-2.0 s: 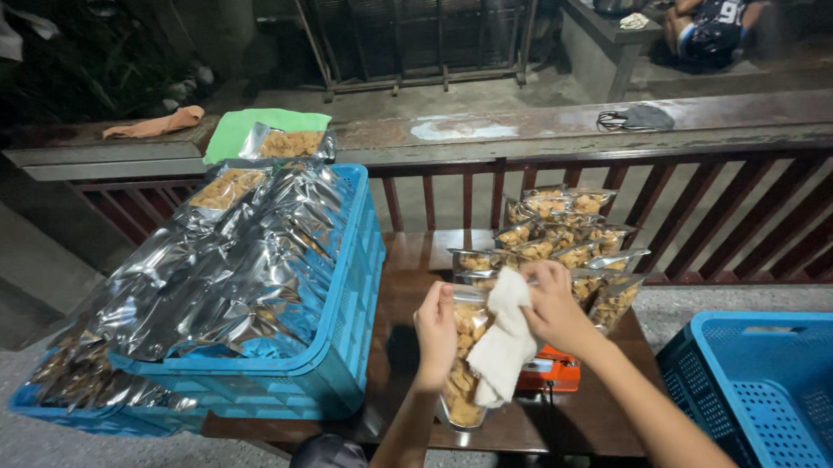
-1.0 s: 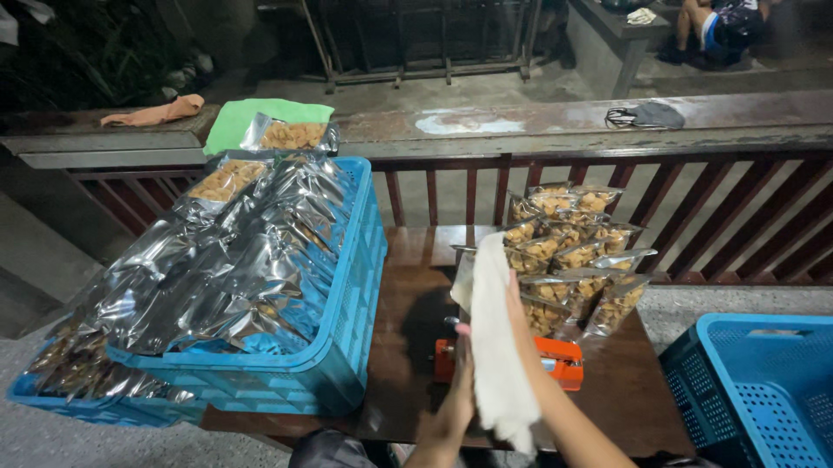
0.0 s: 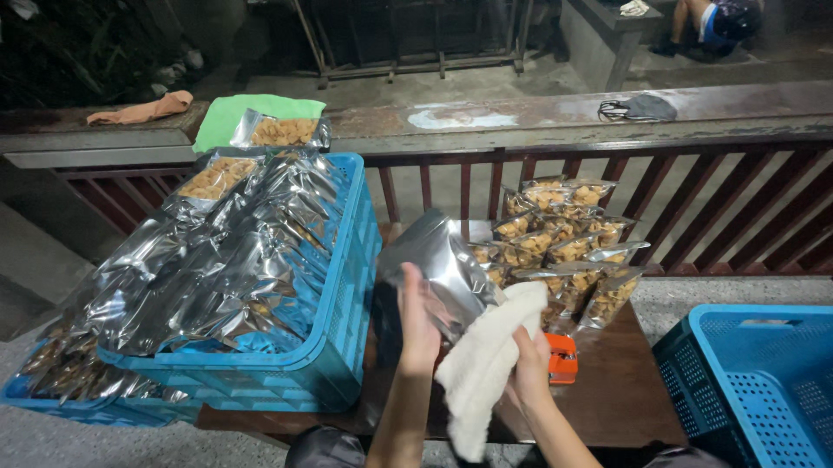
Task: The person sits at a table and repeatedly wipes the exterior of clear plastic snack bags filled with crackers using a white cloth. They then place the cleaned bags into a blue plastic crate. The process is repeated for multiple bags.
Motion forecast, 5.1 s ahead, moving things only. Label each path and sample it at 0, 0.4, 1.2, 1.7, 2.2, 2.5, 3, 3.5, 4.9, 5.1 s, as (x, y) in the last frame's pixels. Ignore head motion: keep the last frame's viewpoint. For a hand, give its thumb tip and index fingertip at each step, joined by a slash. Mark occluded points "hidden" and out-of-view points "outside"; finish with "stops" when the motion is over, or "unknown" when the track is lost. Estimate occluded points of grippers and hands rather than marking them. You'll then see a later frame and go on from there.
white cloth: (484, 361) (490, 348) (473, 354) (497, 393) (638, 406) (610, 358) (594, 361) (544, 344) (462, 252) (460, 254)
clear and foil cracker bag: (440, 276) (434, 303) (443, 283) (469, 301) (620, 332) (592, 319) (581, 313) hidden hidden hidden
left hand: (402, 275)/(418, 271) (392, 298)/(439, 278) (422, 309)/(461, 285) (438, 289)/(464, 270) (607, 311)/(604, 302) (575, 306)/(585, 294) (569, 308)/(581, 285) (509, 312)/(512, 308) (314, 136)/(305, 127) (311, 117)/(308, 116)
right hand: (515, 329)/(508, 315) (496, 348)/(504, 313) (449, 316)/(472, 258) (525, 378)/(526, 348) (651, 319)/(648, 307) (613, 319)/(616, 302) (603, 311)/(624, 309) (583, 304)/(573, 282) (479, 229)/(457, 226) (483, 231)/(461, 228)

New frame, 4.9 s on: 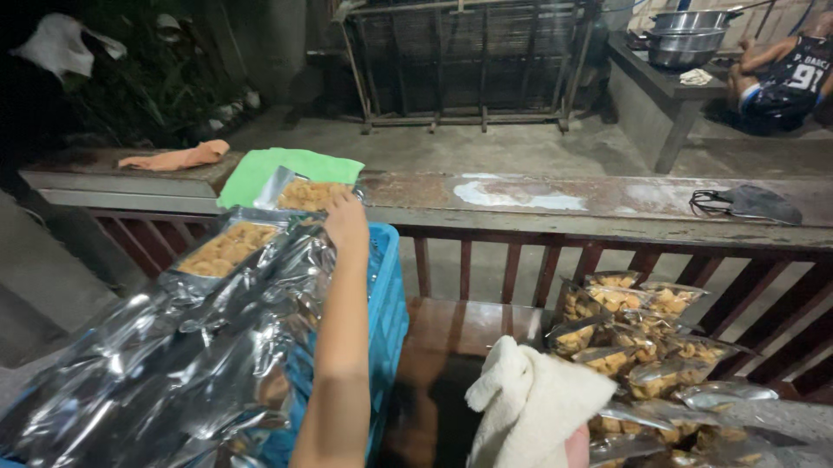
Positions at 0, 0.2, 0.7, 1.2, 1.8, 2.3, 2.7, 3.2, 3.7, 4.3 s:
white cloth: (534, 406) (530, 406) outside outside outside outside outside outside outside outside
clear and foil cracker bag: (307, 195) (320, 184) (528, 453) outside outside outside outside outside outside outside
left hand: (354, 202)/(345, 192) (353, 185)/(349, 183) (436, 450)/(451, 427) outside/(524, 425) outside outside outside outside outside outside
right hand: (562, 376)/(528, 362) (567, 379)/(533, 365) (572, 419)/(526, 400) outside outside outside outside outside outside outside

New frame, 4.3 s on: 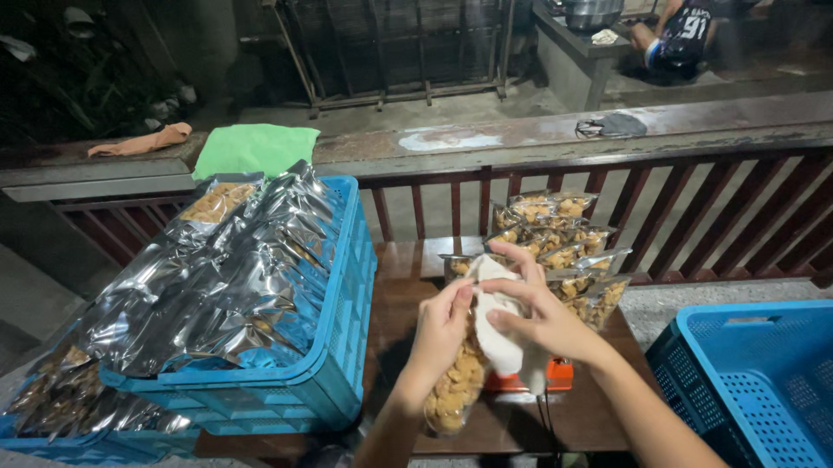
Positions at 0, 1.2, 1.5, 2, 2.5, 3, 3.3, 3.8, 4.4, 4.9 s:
white cloth: (500, 325) (492, 314) (493, 315) (488, 322) (506, 356) (507, 341) (505, 360) (523, 325) (474, 308) (484, 342)
clear and foil cracker bag: (457, 371) (448, 359) (446, 361) (458, 365) (448, 373) (456, 379) (448, 376) (472, 356) (460, 329) (454, 298)
left hand: (468, 287)/(472, 283) (459, 277)/(473, 281) (453, 282)/(463, 283) (455, 303)/(464, 287) (449, 294)/(459, 286) (466, 300)/(474, 296) (447, 293)/(459, 286) (461, 267)/(455, 259) (455, 315)/(473, 302) (471, 326)/(468, 304)
right hand: (489, 317)/(480, 297) (494, 316)/(490, 299) (498, 318)/(501, 302) (479, 310)/(481, 283) (487, 320)/(480, 302) (483, 315)/(478, 294) (503, 327)/(496, 310) (529, 299)/(509, 294) (473, 345)/(469, 297) (480, 335)/(494, 291)

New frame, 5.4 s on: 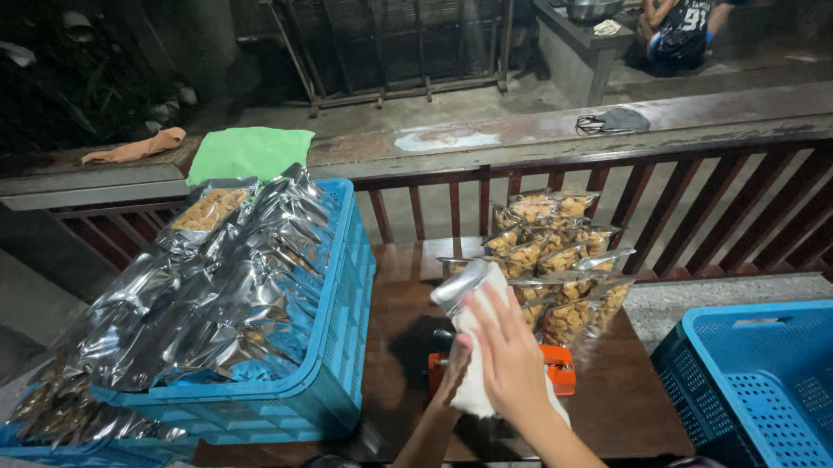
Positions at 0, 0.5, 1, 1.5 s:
white cloth: (482, 344) (483, 386) (495, 370) (473, 351)
left hand: (459, 333)/(480, 309) (411, 313)/(451, 292) (418, 291)/(430, 285) (431, 314)/(476, 298)
right hand: (483, 334)/(475, 295) (472, 394)/(506, 336) (511, 353)/(519, 334) (469, 331)/(468, 279)

